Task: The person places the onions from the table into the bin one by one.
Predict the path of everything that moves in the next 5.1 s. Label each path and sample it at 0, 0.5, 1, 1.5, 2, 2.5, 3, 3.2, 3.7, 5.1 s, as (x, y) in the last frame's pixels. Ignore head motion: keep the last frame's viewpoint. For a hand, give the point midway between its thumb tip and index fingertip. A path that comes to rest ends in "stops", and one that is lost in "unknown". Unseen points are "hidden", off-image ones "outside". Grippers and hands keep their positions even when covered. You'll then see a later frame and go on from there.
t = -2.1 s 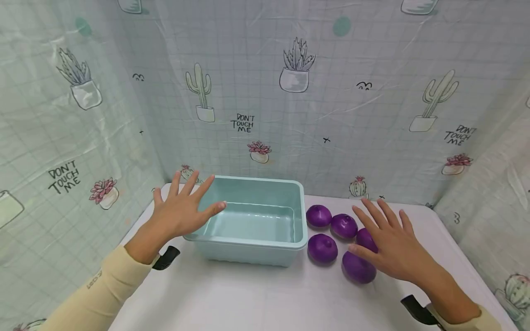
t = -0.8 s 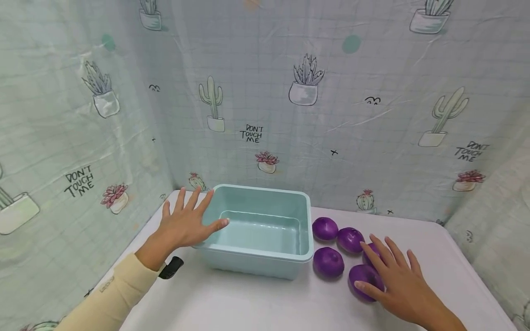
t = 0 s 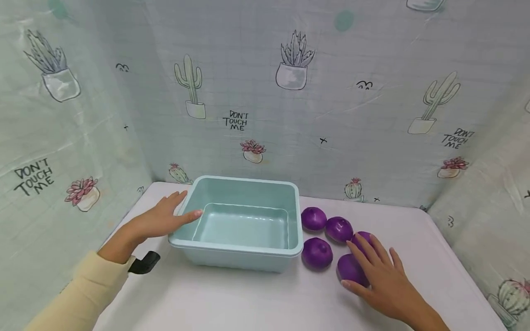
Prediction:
purple onion: (353, 270) (353, 270) (353, 270) (352, 268) (352, 265) (352, 262) (351, 257) (349, 254) (347, 249) (325, 227)
right hand: (344, 262) (347, 268) (348, 268) (348, 268) (347, 264) (346, 263) (346, 259) (344, 257) (340, 252) (317, 230)

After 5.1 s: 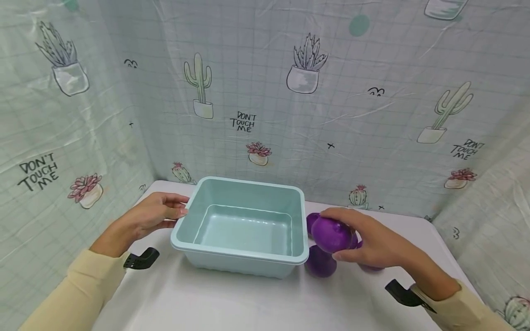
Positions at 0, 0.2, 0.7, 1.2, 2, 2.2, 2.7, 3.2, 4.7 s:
purple onion: (332, 234) (327, 231) (314, 224) (298, 220) (267, 216) (261, 212) (245, 202) (230, 199) (224, 223)
right hand: (325, 237) (322, 233) (309, 226) (292, 222) (262, 219) (254, 215) (238, 205) (224, 200) (218, 214)

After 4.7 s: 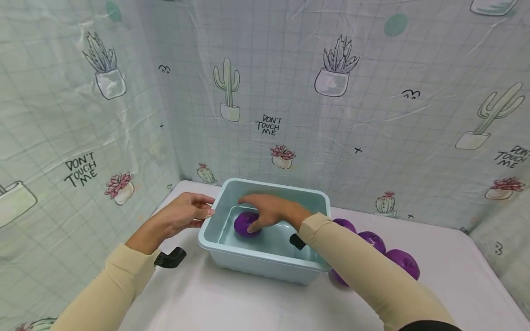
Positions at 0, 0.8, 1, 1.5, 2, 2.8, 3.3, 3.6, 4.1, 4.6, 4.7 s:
right hand: (242, 216) (297, 198) (321, 204) (366, 225) (397, 248) (397, 270) (397, 268) (399, 267) (397, 264) (394, 263) (393, 262)

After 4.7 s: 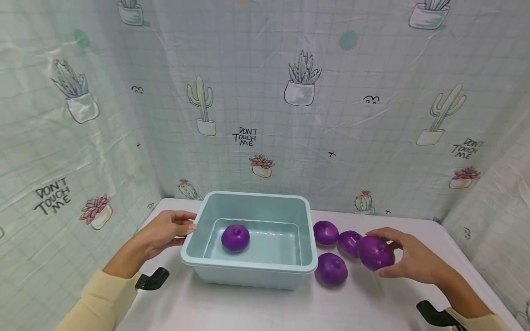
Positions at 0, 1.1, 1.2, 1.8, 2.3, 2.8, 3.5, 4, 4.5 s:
purple onion: (376, 253) (358, 246) (357, 245) (347, 241) (332, 234) (318, 230) (292, 225) (275, 223) (254, 224)
right hand: (368, 255) (351, 247) (350, 247) (341, 242) (327, 236) (312, 233) (286, 228) (269, 228) (249, 229)

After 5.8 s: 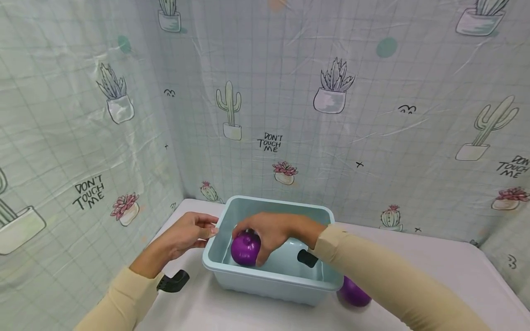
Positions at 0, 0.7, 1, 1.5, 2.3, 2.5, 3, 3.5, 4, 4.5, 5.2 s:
purple onion: (247, 249) (244, 258) (248, 264) stops
purple onion: (382, 263) (382, 263) (382, 263) (382, 263) (382, 263) (382, 263) (382, 263) (384, 264) (387, 262) (388, 257) (378, 245)
right hand: (243, 253) (242, 262) (242, 258) (284, 234) (356, 236) (367, 240) (378, 257) (376, 262) (379, 259) (379, 254) (369, 243)

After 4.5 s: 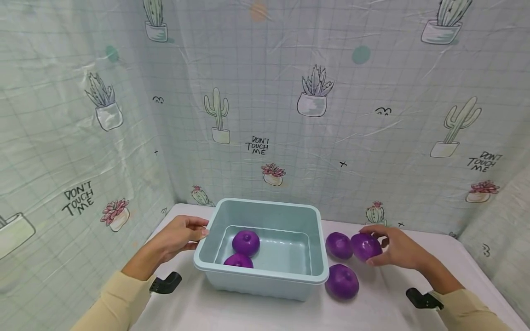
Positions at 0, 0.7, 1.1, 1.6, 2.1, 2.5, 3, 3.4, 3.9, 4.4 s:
purple onion: (366, 247) (355, 237) (349, 230) (338, 225) (322, 220) (306, 218) (292, 215) (282, 213) (274, 217) (270, 221)
right hand: (362, 248) (352, 238) (345, 231) (335, 227) (319, 223) (303, 220) (290, 218) (280, 216) (270, 221) (267, 223)

